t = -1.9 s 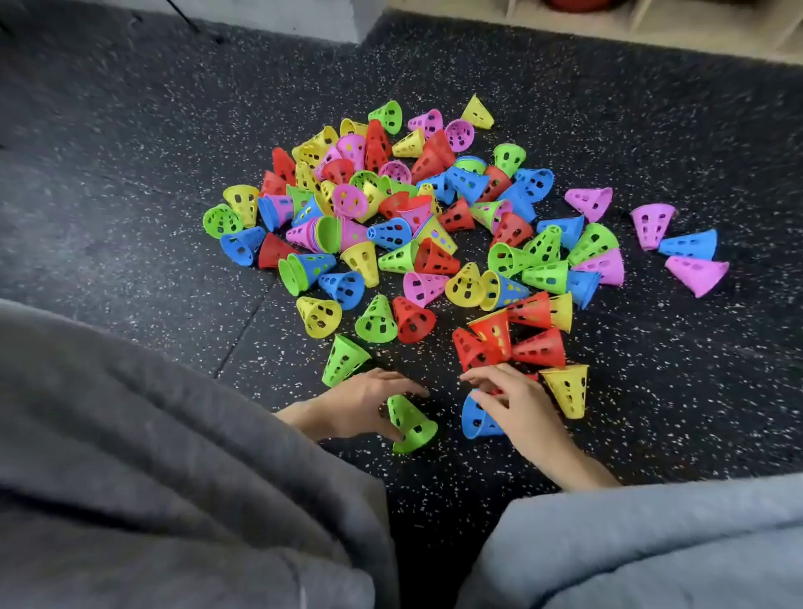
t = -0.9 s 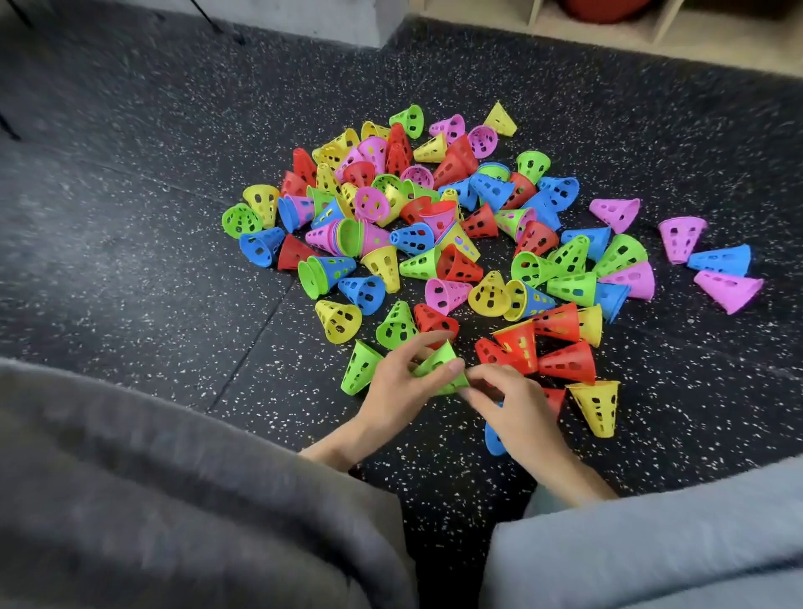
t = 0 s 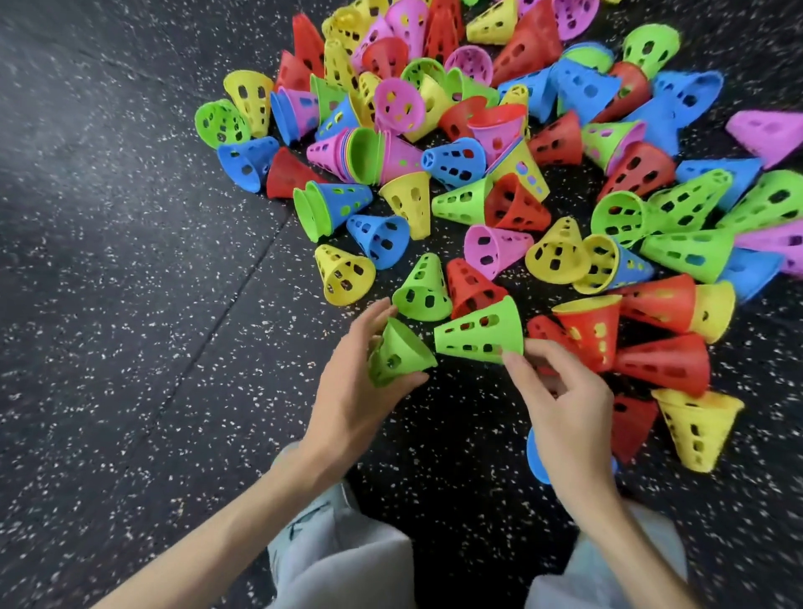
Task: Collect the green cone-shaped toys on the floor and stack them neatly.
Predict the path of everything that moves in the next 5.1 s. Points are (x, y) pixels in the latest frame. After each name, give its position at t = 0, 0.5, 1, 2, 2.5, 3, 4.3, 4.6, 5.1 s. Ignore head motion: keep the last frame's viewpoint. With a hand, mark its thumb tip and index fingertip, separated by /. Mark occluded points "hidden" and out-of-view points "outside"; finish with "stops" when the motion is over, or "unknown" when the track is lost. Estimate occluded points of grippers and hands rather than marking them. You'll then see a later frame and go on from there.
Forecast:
green cone stack: (483, 333) (427, 395) (417, 400) (460, 379) (467, 386) (450, 399) (446, 409) stops
green cone: (399, 353) (415, 402) hidden hidden hidden hidden hidden hidden hidden
green cone: (423, 290) (423, 290) (423, 290) (410, 302) (422, 350) (433, 399) hidden hidden hidden
green cone: (690, 252) (690, 252) (690, 252) (690, 252) (690, 252) (690, 252) (690, 252) (697, 241) (694, 229)
left hand: (428, 383)/(392, 304) (446, 426)/(419, 358) (444, 420)/(416, 357) (426, 320)/(415, 309) (444, 380)/(414, 348) (462, 425)/(438, 378) (468, 433)/(446, 363) stops
right hand: (506, 358)/(501, 354) (454, 406)/(446, 395) (442, 416)/(441, 398) (483, 400)/(481, 393) (471, 407)/(474, 408) (481, 427)/(478, 425) (705, 285)/(688, 251) (721, 266)/(708, 240) (742, 241)/(736, 224)

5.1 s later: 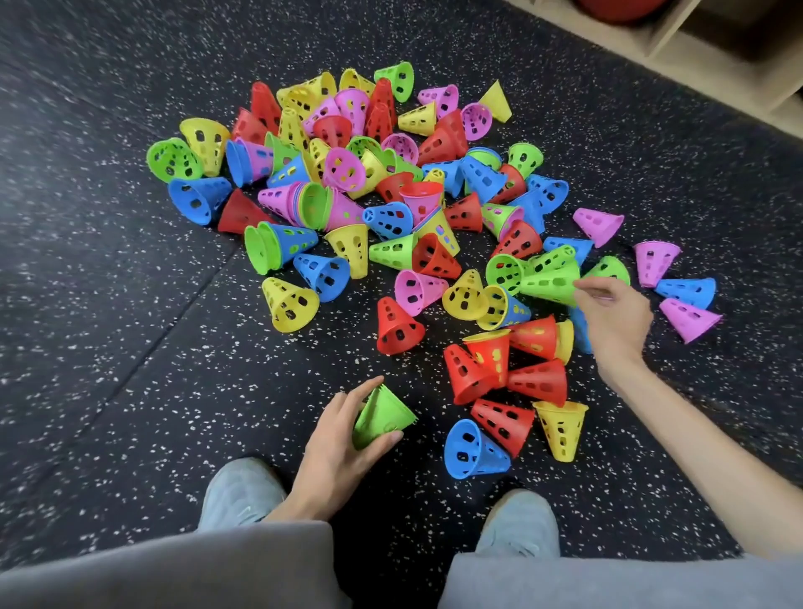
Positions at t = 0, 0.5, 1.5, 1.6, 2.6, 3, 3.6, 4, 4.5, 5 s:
green cone stack: (381, 416) (379, 416) (384, 415) (383, 414) (383, 415) (383, 414) (383, 415) (384, 411) (383, 412) (411, 369)
green cone: (552, 284) (420, 368) (392, 407) hidden hidden hidden hidden hidden hidden hidden
green cone: (506, 272) (506, 272) (506, 272) (506, 272) (518, 251) (449, 321) (414, 380) (392, 401) hidden hidden
left hand: (399, 436)/(382, 379) (397, 435)/(377, 378) (399, 432)/(385, 373) (400, 432)/(385, 374) (400, 433)/(383, 373) (400, 431)/(383, 372) (400, 432)/(380, 373) (400, 432)/(379, 371) (399, 430)/(378, 370) (390, 352)/(395, 327)
right hand: (579, 293)/(575, 281) (451, 364)/(437, 347) (420, 406)/(400, 395) (432, 395)/(413, 383) (526, 288)/(532, 251) (475, 327)/(472, 335) (433, 372)/(434, 389) (413, 395)/(416, 418) (397, 416)/(402, 402) (426, 381)/(426, 373)

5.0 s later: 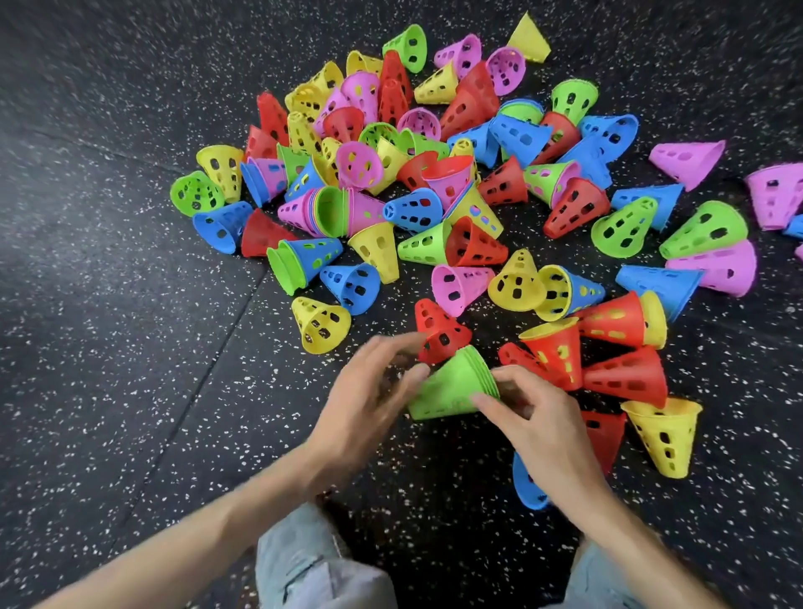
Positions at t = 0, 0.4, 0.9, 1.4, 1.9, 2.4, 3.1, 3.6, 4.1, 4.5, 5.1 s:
green cone stack: (454, 385) (484, 375) (488, 373) (528, 345) (461, 416) (433, 447) (433, 436) stops
green cone: (425, 246) (425, 246) (428, 266) (403, 327) (430, 439) hidden hidden hidden hidden hidden hidden
green cone: (624, 227) (624, 227) (624, 227) (624, 227) (624, 227) (624, 227) (624, 227) (612, 233) (607, 249) (606, 232) (462, 378)
left hand: (425, 370)/(429, 339) (434, 261)/(448, 221) (427, 286)/(439, 248) (416, 354)/(394, 290) (438, 466)/(419, 403) (452, 478)/(434, 402) (448, 473)/(424, 398) stops
right hand: (474, 398)/(473, 389) (507, 389)/(509, 380) (510, 388)/(513, 376) (552, 365)/(555, 350) (477, 439)/(474, 420) (458, 453)/(452, 437) (642, 239)/(620, 220) (629, 228)/(613, 221) (608, 260)/(617, 216) (634, 228)/(629, 220) (493, 383)/(484, 360)

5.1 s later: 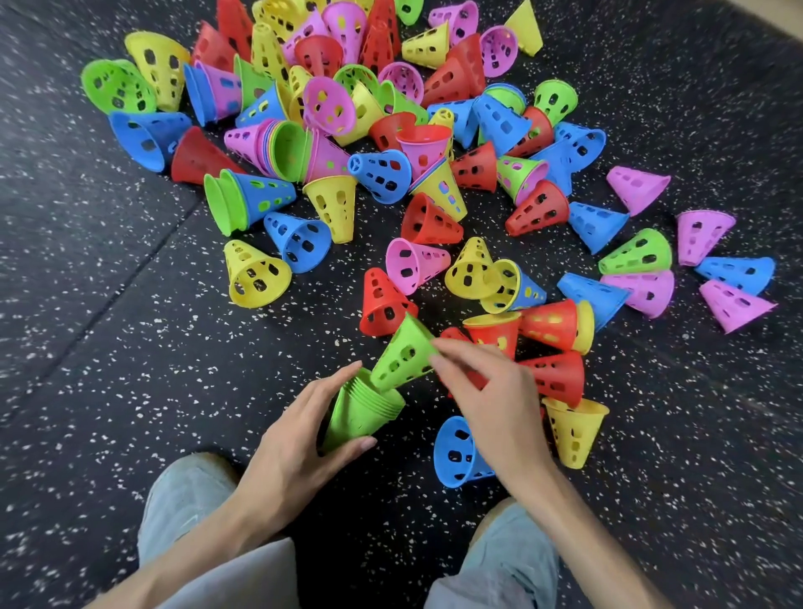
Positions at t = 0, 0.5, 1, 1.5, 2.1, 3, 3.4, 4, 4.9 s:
green cone stack: (361, 411) (361, 408) (365, 410) (366, 409) (366, 409) (363, 410) (353, 404) (362, 380) (361, 389)
green cone: (405, 354) (372, 391) hidden hidden hidden hidden hidden hidden hidden
green cone: (637, 254) (637, 254) (637, 254) (637, 254) (628, 246) (387, 367) (363, 387) hidden hidden
green cone: (220, 203) (220, 203) (220, 203) (220, 203) (220, 203) (220, 203) (220, 203) (220, 203) (199, 188)
left hand: (372, 447)/(360, 369) (372, 447)/(358, 361) (373, 448)/(366, 370) (374, 448)/(363, 369) (377, 447)/(364, 369) (371, 440)/(360, 364) (364, 434)/(352, 360) (298, 343)/(298, 317) (184, 208)/(203, 184)
right hand: (435, 363)/(429, 340) (395, 404)/(382, 389) (414, 392)/(395, 379) (652, 247)/(646, 222) (650, 256)/(631, 244) (424, 366)/(413, 339) (385, 397)/(371, 377) (372, 401)/(385, 349) (372, 405)/(385, 354)

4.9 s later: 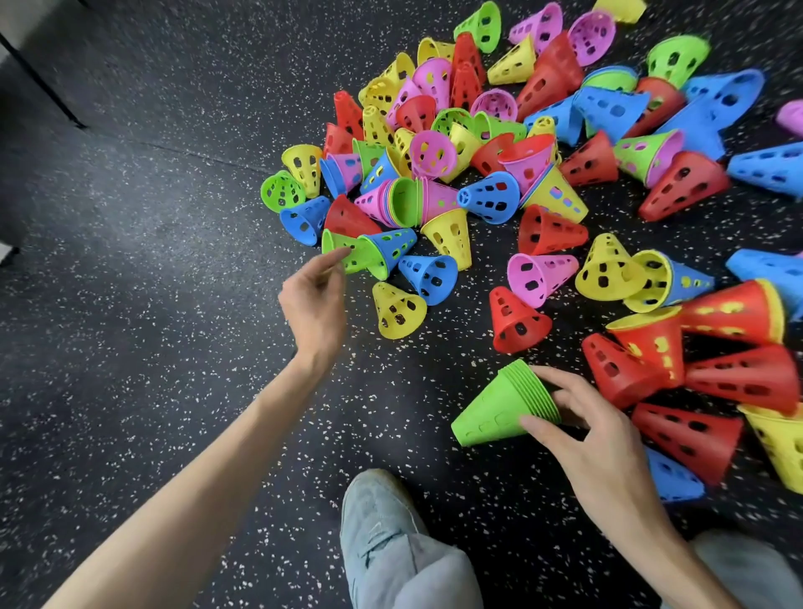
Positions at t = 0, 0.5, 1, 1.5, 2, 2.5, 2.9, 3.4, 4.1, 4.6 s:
green cone stack: (506, 406) (539, 380) (526, 389) (479, 417) (482, 431) (487, 421) (488, 422) (481, 417) (465, 402) (464, 403)
green cone: (344, 251) (434, 388) (464, 429) (459, 435) hidden hidden hidden hidden hidden hidden
pink cone: (666, 158) (666, 158) (666, 158) (666, 158) (666, 158) (666, 158) (666, 158) (666, 158) (655, 160) (633, 170)
left hand: (337, 270)/(347, 248) (419, 368)/(434, 360) (481, 448)/(469, 399) (495, 454)/(460, 384) (500, 460)/(487, 386) (503, 457)/(485, 389) (502, 459)/(487, 385) (500, 452)/(482, 381) (486, 430)/(456, 365) (485, 430)/(455, 366)
right hand: (520, 421)/(525, 370) (554, 399)/(568, 350) (538, 407)/(542, 358) (496, 436)/(491, 389) (506, 440)/(492, 399) (646, 381)/(618, 366) (788, 405)/(752, 377) (757, 305)/(719, 293) (647, 187)/(632, 144) (648, 188)/(660, 143)

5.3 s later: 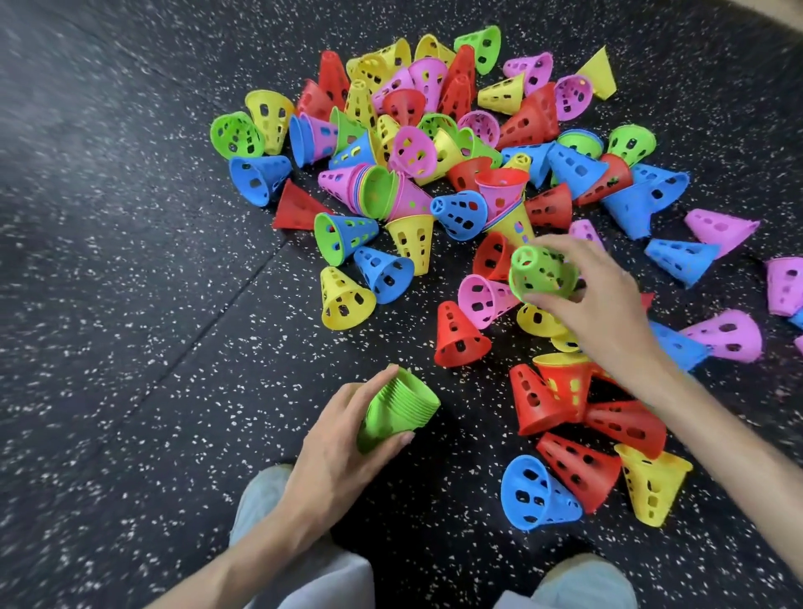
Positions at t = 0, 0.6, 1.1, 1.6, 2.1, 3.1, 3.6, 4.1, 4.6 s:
green cone stack: (397, 407) (392, 399) (388, 398) (387, 388) (444, 382) (464, 376) (468, 393) (407, 416) (380, 422)
green cone: (541, 274) (418, 356) (396, 368) hidden hidden hidden hidden hidden hidden
green cone: (329, 237) (329, 237) (329, 237) (329, 237) (331, 233) (331, 242) (380, 429) (373, 435) hidden
blue cone: (354, 232) (354, 232) (354, 232) (354, 232) (356, 233) (325, 248) stops
left hand: (410, 439)/(395, 369) (402, 432)/(376, 360) (399, 428)/(374, 357) (390, 418)/(363, 344) (349, 255)/(324, 229) (312, 229)/(313, 223) (396, 432)/(398, 420) (396, 463)/(382, 395) (394, 453)/(377, 372)
right hand: (520, 299)/(527, 245) (465, 379)/(390, 332) (400, 416)/(383, 346) (387, 411)/(395, 363) (446, 392)/(453, 387) (467, 390)/(469, 376) (470, 403)/(477, 385) (408, 436)/(413, 413) (393, 431)/(390, 416)

